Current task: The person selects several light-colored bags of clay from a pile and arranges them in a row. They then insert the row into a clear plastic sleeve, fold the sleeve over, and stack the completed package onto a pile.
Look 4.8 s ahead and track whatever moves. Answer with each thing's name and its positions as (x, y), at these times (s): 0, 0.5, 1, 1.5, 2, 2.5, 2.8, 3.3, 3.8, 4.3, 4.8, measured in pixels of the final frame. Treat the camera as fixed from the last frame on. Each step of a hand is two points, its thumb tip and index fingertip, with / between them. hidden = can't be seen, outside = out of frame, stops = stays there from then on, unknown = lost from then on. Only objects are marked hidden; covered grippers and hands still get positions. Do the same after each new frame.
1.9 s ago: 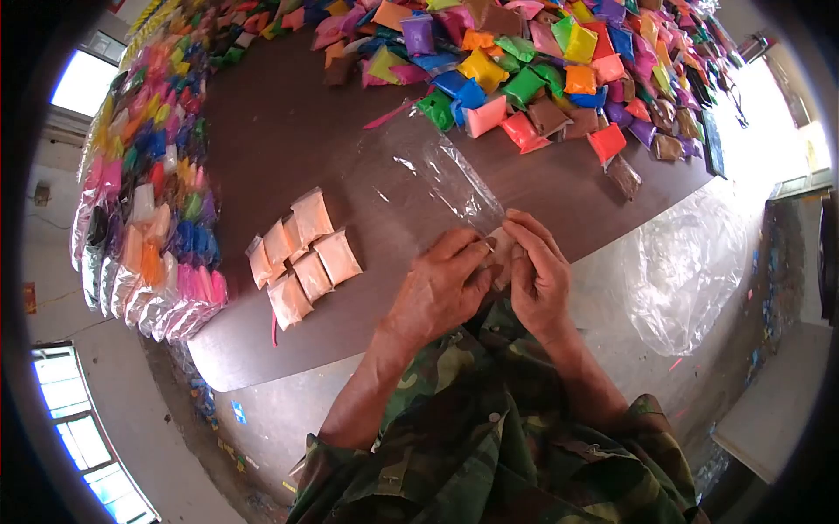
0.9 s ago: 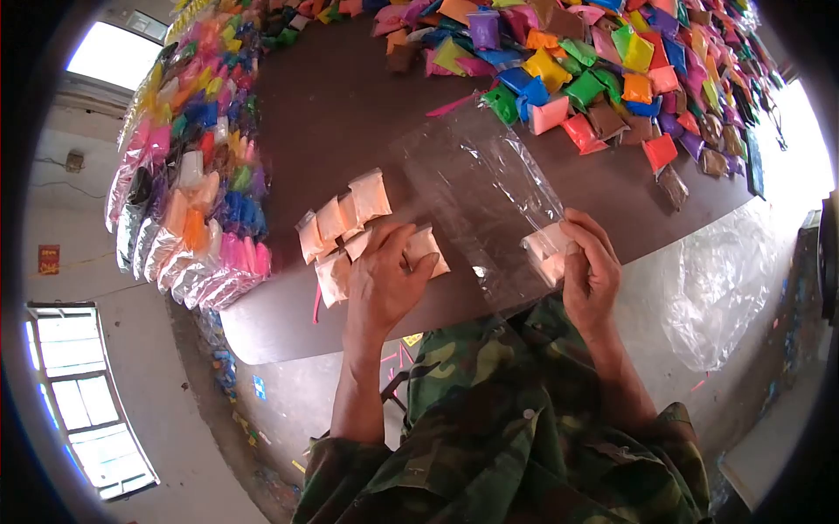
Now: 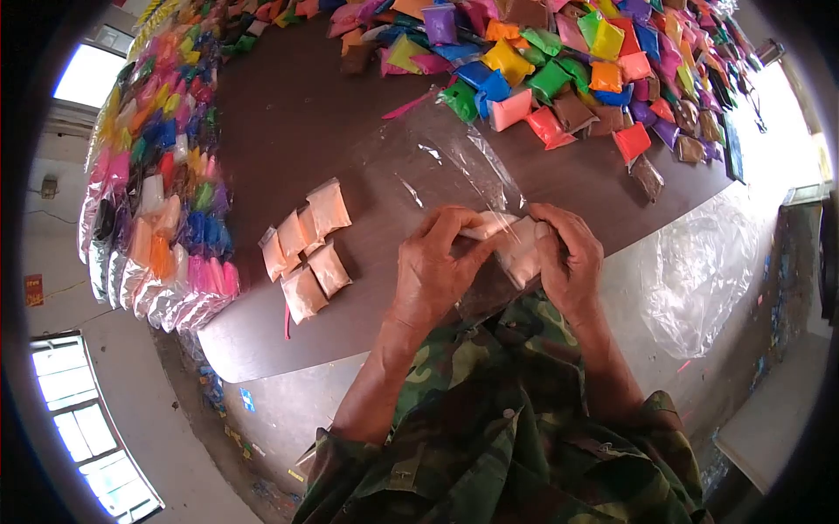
peach clay packet: (488, 225) (521, 217) (524, 216) (509, 221) (507, 224) (505, 224) (506, 223) hidden hidden hidden hidden
peach clay packet: (328, 207) (328, 207) (328, 207) (328, 207) (332, 202) (320, 210) (434, 211) (498, 206) (519, 210) (512, 208) (503, 209)
left hand: (494, 242)/(479, 221) (497, 242)/(508, 217) (497, 245)/(509, 218) (481, 252)/(486, 226) (337, 206)/(310, 185) (326, 217)/(315, 202) (421, 220)/(414, 199) (487, 228)/(487, 201) (489, 225)/(502, 211) (477, 222)/(492, 201) (402, 223)/(401, 185)
right hand: (545, 232)/(538, 209) (544, 229)/(535, 197) stops

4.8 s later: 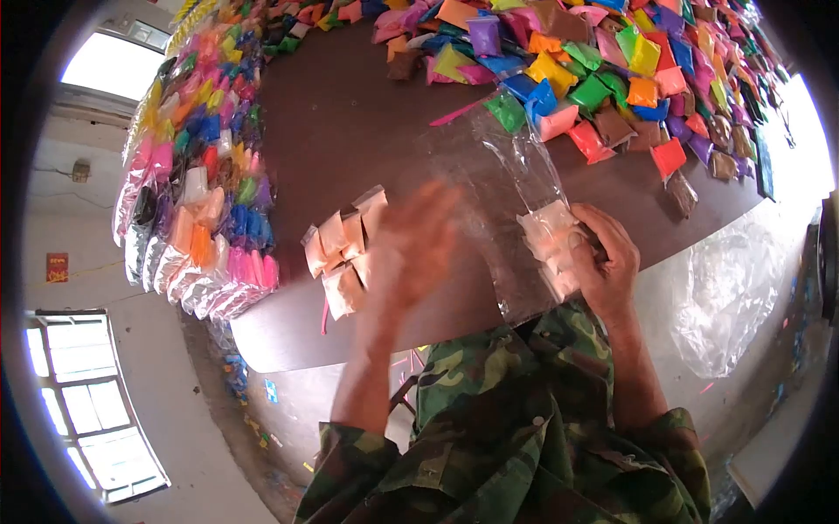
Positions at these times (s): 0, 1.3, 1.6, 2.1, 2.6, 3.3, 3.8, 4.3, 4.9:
peach clay packet: (372, 210) (529, 207) (539, 205) (537, 214) (528, 221) (534, 217) (548, 209) (536, 209) (533, 212)
left hand: (448, 228)/(449, 191) (510, 226)/(511, 213) (518, 225)/(521, 209) (508, 234)/(513, 214) (506, 243)/(506, 225) (340, 314)/(333, 306) (314, 324)/(315, 327) (310, 317)/(317, 329) (310, 317)/(316, 330)
right hand: (579, 239)/(579, 209) (579, 238)/(580, 204) (577, 221)/(575, 185) (560, 213)/(552, 192) (554, 218)/(551, 201) (579, 201)/(568, 198) (598, 195)/(585, 200) (598, 200)/(582, 208) (586, 198)/(573, 204)

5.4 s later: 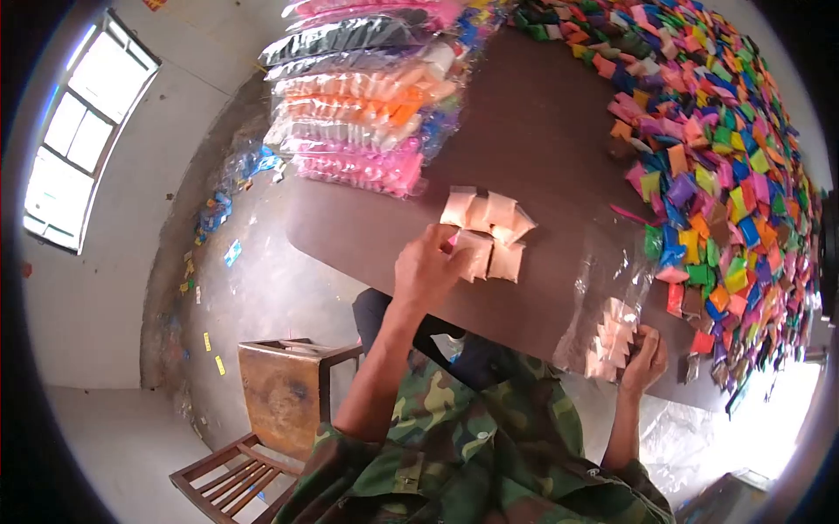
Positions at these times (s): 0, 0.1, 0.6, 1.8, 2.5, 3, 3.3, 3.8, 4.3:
clear plastic sleeve: (606, 308) (607, 308) (608, 306) (613, 309) (609, 303) (609, 305) (612, 312) (616, 310) (623, 317)
peach clay packet: (473, 254) (469, 259) (601, 271) (630, 311) (622, 305) (622, 308) (622, 307) hidden hidden
peach clay packet: hidden hidden (488, 260) (488, 260) (477, 256) (522, 257) (619, 267) (636, 295) (642, 308)
left hand: (460, 247)/(449, 234) (460, 254)/(452, 235) (590, 276)/(590, 263) (614, 307)/(627, 299) (475, 264)/(460, 244) (532, 271)/(522, 242) (616, 272)/(619, 259) (625, 296)/(633, 284) (631, 304)/(637, 293)
right hand: (652, 333)/(639, 328) (650, 331)/(640, 327) (642, 327)/(641, 316) (639, 326)/(643, 314) (642, 326)/(643, 312) (643, 329)/(644, 315) (641, 328)/(641, 316) (639, 329)/(648, 310) (642, 327)/(653, 310)

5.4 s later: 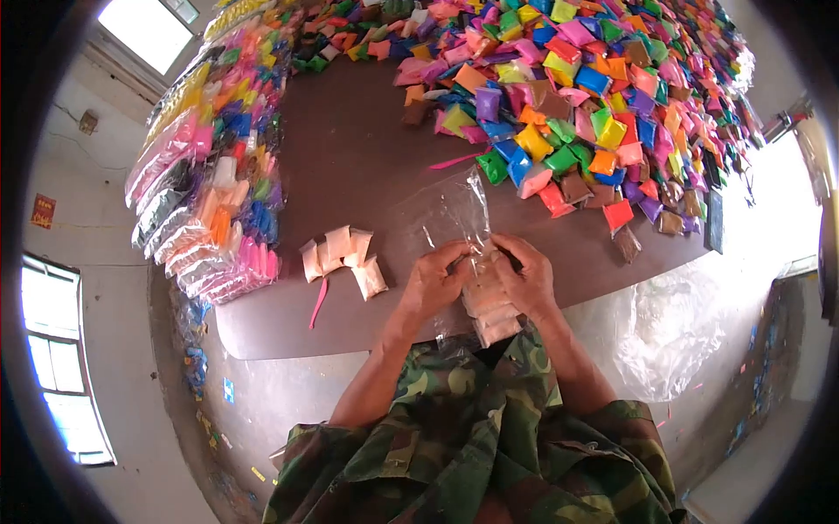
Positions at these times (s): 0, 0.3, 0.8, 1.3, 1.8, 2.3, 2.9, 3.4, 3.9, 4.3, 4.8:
peach clay packet: (338, 242) (338, 242) (338, 238) (400, 239) (476, 239) (481, 239) (482, 247) (477, 245) (477, 245) (478, 245) hidden
peach clay packet: (358, 246) (358, 246) (358, 246) (358, 246) (358, 246) (358, 246) (358, 246) (360, 240) (363, 233) (452, 224) (476, 228)
left hand: (465, 261)/(474, 246) (471, 259)/(474, 244) (337, 239)/(325, 221) (394, 245)/(383, 235) (467, 251)/(462, 234) (457, 245)/(463, 232) (452, 251)/(461, 244) (400, 243)/(393, 225) (354, 234)/(354, 219) (440, 233)/(440, 220) (450, 237)/(457, 224)
right hand: (497, 257)/(496, 239) (500, 251)/(498, 239) (501, 254)/(497, 242) (501, 252)/(498, 240) (502, 253)/(500, 234) (502, 251)/(503, 227) (501, 252)/(498, 228) (499, 244)/(498, 229) (502, 244)/(500, 231) (502, 243)/(502, 226) (494, 229)/(496, 211)

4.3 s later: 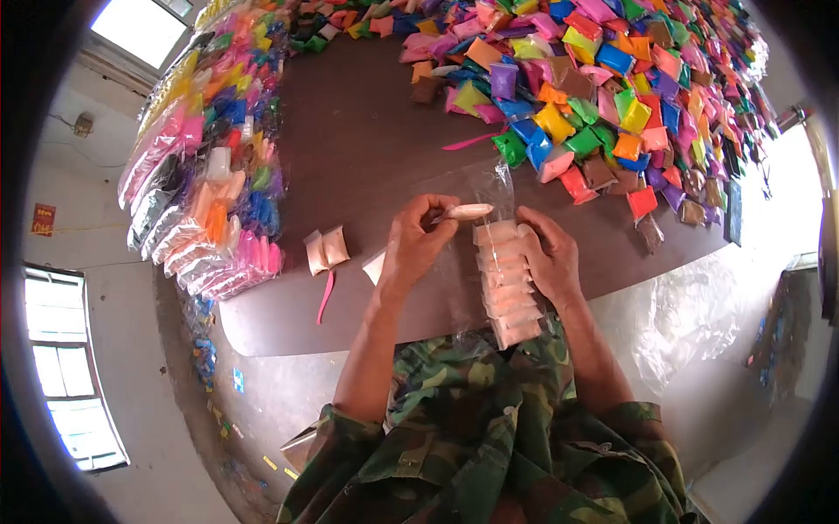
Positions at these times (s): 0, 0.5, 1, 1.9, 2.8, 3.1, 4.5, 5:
peach clay packet: (468, 212) (495, 216) (500, 222) (496, 223) hidden hidden hidden hidden
peach clay packet: (375, 269) (375, 269) (375, 269) (384, 294) (482, 210) (472, 212) (498, 220) (495, 224)
left hand: (455, 222)/(454, 208) (466, 225)/(473, 212) (470, 231)/(479, 216) (388, 296)/(373, 273) (475, 218)/(477, 202) (460, 223)/(471, 204) (479, 232)/(486, 211) (351, 242)/(332, 232)
right hand: (521, 232)/(522, 213) (514, 217)/(515, 196) (513, 217)/(515, 199) stops

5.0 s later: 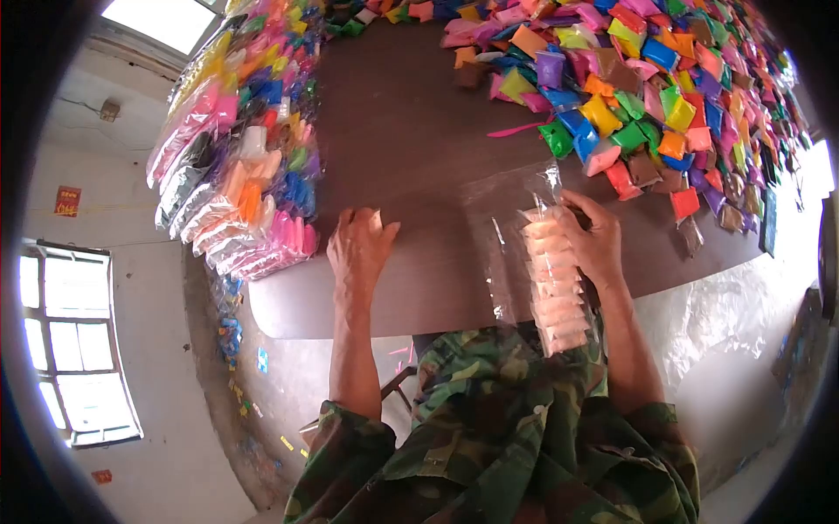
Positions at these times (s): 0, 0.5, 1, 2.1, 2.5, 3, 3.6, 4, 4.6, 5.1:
peach clay packet: (375, 223) (467, 220) (519, 204) (544, 200) (541, 201) (541, 202) hidden hidden hidden hidden
peach clay packet: (353, 236) (353, 236) (353, 236) (353, 236) (394, 223) (462, 203) (538, 188) stops
left hand: (390, 227)/(370, 215) (455, 226)/(458, 202) (503, 214)/(500, 200) (511, 213)/(520, 190) (359, 230)/(344, 228) (449, 205)/(450, 189) (509, 199)/(515, 185) (517, 192)/(522, 182) (506, 192)/(505, 172) (471, 300)/(459, 280)

